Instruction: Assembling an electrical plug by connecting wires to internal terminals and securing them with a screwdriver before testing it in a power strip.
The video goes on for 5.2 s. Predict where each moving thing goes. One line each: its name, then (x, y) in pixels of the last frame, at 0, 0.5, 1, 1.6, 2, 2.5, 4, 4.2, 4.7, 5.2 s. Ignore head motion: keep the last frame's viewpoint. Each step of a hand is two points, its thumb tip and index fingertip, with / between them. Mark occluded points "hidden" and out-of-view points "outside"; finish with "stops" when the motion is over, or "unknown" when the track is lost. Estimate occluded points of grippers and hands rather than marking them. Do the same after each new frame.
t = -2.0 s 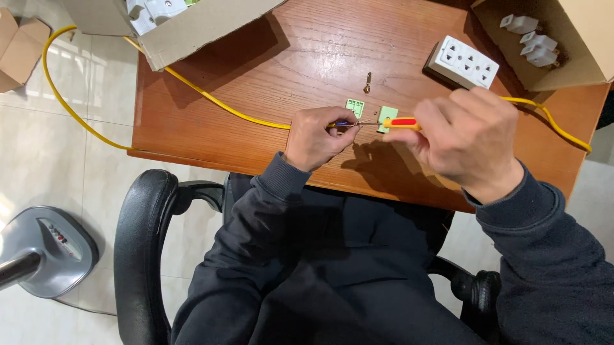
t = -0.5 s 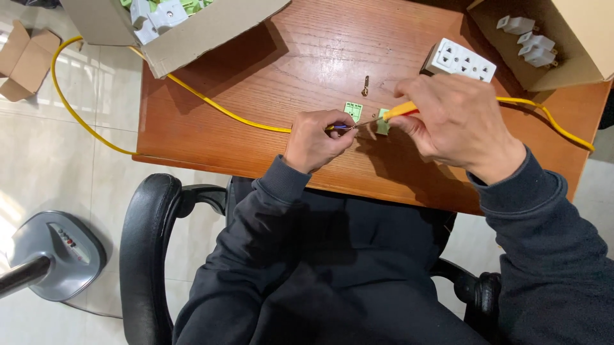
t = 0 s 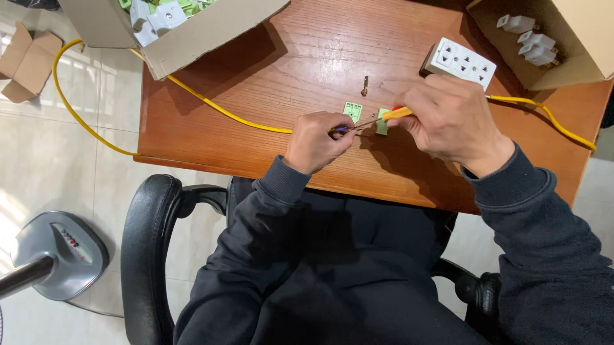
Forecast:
yellow and red screwdriver: (391, 115) (400, 116) (396, 117) (401, 122) (406, 130) (433, 109) (368, 97) stops
brass plug pin: (358, 133) (358, 134) (358, 135) (357, 135) (356, 135) (357, 135) (348, 128) (348, 122) (359, 128) (357, 128)
right hand: (385, 122)/(400, 103) (386, 131)/(412, 118) (382, 139)/(410, 122) (384, 139)/(413, 131) (388, 141)/(419, 137) (427, 111)/(453, 122) (348, 121)/(353, 124) (348, 120)/(354, 123) (358, 80)/(364, 78) (378, 91)/(369, 86)

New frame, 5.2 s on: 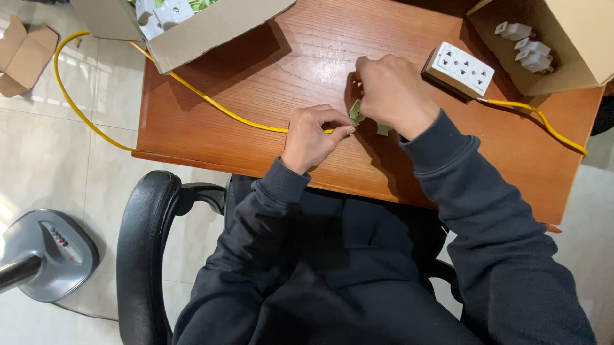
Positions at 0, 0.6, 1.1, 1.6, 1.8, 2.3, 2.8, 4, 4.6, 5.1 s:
yellow and red screwdriver: (385, 90) (385, 90) (385, 90) (385, 90) (385, 90) (385, 90) (410, 102) (323, 136) (340, 127) (357, 132)
brass plug pin: (369, 94) (368, 115) (359, 120) (356, 118) (356, 119) (357, 121) (354, 123) hidden hidden hidden
left hand: (355, 127)/(351, 126) (352, 123)/(352, 118) (352, 126)/(354, 118) (353, 128)/(353, 110) (354, 127)/(357, 113) (351, 126)/(356, 118) stops
right hand: (379, 93)/(370, 88) (373, 115)/(371, 110) (365, 120)/(365, 113) (362, 122)/(362, 113) (362, 121)/(362, 112) (368, 114)/(368, 104) (440, 101)/(438, 96) (357, 135)/(375, 115) (360, 124)/(383, 113) (353, 129)/(372, 113)

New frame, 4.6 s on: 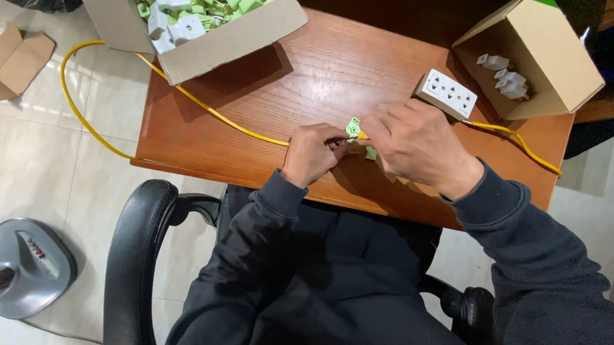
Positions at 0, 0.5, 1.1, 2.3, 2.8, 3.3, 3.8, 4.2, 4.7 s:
yellow and red screwdriver: (363, 136) (370, 138) (387, 139) (388, 135) (387, 136) hidden hidden hidden (374, 139)
right hand: (357, 141)/(378, 131) (350, 145)/(368, 131) (359, 143)/(379, 132) (351, 144)/(368, 125) (356, 139)/(373, 127) (352, 148)/(370, 133) (360, 140)/(370, 136) (345, 147)/(364, 136) (355, 144)/(378, 134)

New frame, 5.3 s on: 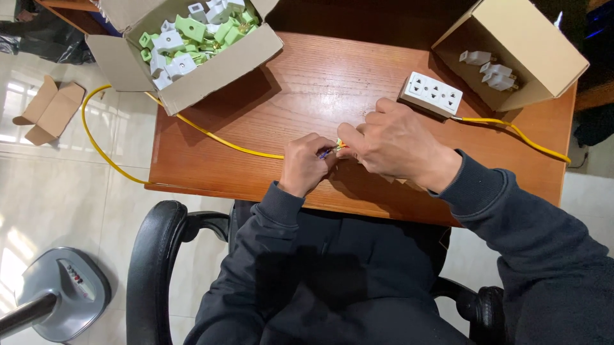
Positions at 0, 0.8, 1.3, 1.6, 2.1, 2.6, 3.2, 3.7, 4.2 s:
yellow and red screwdriver: (342, 146) (356, 149) (370, 157) (407, 128) (406, 129) (387, 117) stops
green plug housing half: hidden hidden hidden (365, 152) (365, 152) (365, 152) (365, 150) (364, 150) (361, 138)
brass plug pin: hidden hidden hidden (336, 140) (342, 142) (351, 136) (342, 139) (335, 128) (350, 122)
brass plug pin: hidden hidden (344, 163) (340, 154) (347, 160) (348, 147) (348, 142) (340, 132) (355, 124)
left hand: (337, 152)/(335, 147) (333, 152)/(335, 148) (332, 149)/(335, 148) (338, 141)/(335, 139) (348, 153)/(345, 141) (349, 147)/(346, 136) (335, 144)/(333, 143) (330, 141)/(325, 143) (353, 145)/(340, 123)
right hand: (339, 149)/(359, 140) (347, 150)/(366, 142) (354, 154)/(379, 154) (397, 131)/(431, 137) (402, 136)/(418, 130) (356, 134)/(355, 132) (360, 159)/(362, 140) (361, 163)/(364, 140) (359, 158)/(360, 126)

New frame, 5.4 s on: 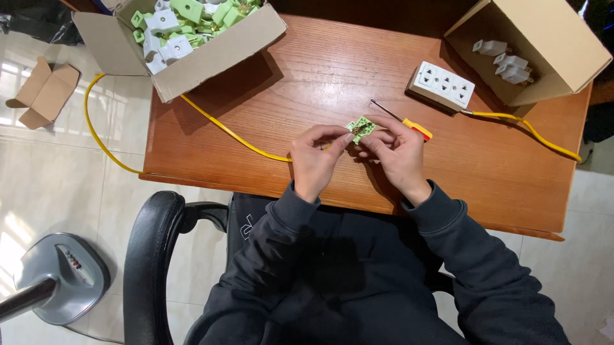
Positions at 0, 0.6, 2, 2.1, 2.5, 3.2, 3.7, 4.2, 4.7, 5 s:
green plug housing half: (364, 128) (361, 129) (360, 139) (358, 138) (357, 136) (350, 142) (353, 145) (352, 149) (354, 143) (353, 144)
brass plug pin: (358, 129) hidden (369, 133) (367, 130) (370, 133) (358, 139) (361, 141) (362, 146) (364, 143) (366, 139)
brass plug pin: (364, 132) hidden (368, 139) (367, 138) (366, 139) (360, 144) (363, 147) (367, 158) (367, 149) (365, 147)
left hand: (354, 134)/(350, 128) (354, 138)/(348, 118) (350, 138)/(358, 126) (349, 134)/(356, 124) (366, 146)/(358, 122) (360, 148)/(361, 127) (362, 155)/(364, 133) (364, 159)/(366, 140) (361, 153)/(366, 135) (362, 154)/(367, 135)
right hand: (363, 138)/(366, 115) (363, 136)/(367, 120) (374, 130)/(372, 137) (374, 128)/(371, 136) (375, 129)/(371, 138) (369, 136)/(367, 135) (364, 136)/(366, 138) (366, 139)/(362, 144) (372, 142)/(370, 148) (373, 141)/(368, 148)

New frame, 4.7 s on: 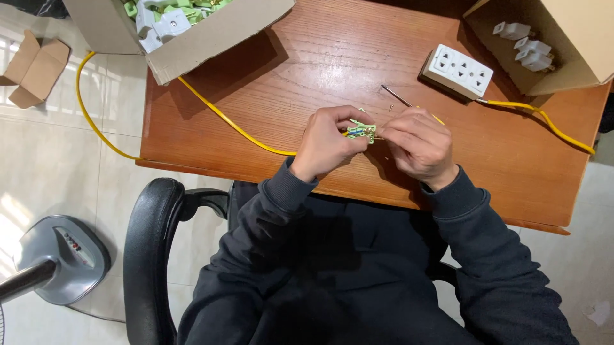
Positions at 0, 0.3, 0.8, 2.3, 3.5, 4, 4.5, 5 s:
green plug housing half: (362, 112) (362, 112) (362, 112) (380, 120) hidden hidden (311, 151) (305, 152)
green plug housing half: (361, 132) (360, 133) (362, 136) (379, 132) (381, 125) (374, 123) stops
left hand: (368, 143)/(374, 124) (369, 144)/(375, 124) (370, 143)/(366, 128) (358, 126)/(373, 115) (374, 139)/(380, 133) (339, 148)/(350, 150) (318, 164)/(337, 160) (298, 150)/(310, 152)
right hand: (381, 132)/(378, 138) (383, 131)/(376, 138) (369, 125)/(369, 121) (388, 120)/(386, 119) (384, 113)/(379, 117) (386, 112)/(382, 114) stops

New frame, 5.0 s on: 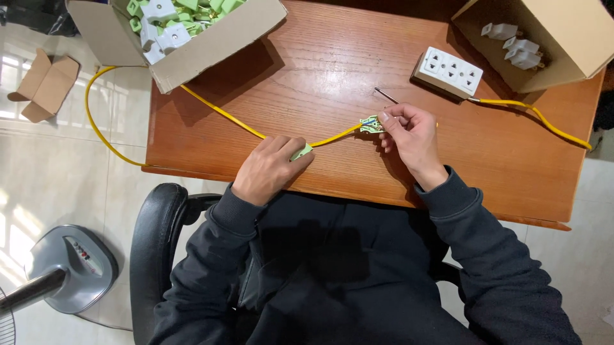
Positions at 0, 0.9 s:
green plug housing half: (301, 152) (349, 169)
left hand: (297, 152)/(309, 154) (343, 166)/(332, 160)

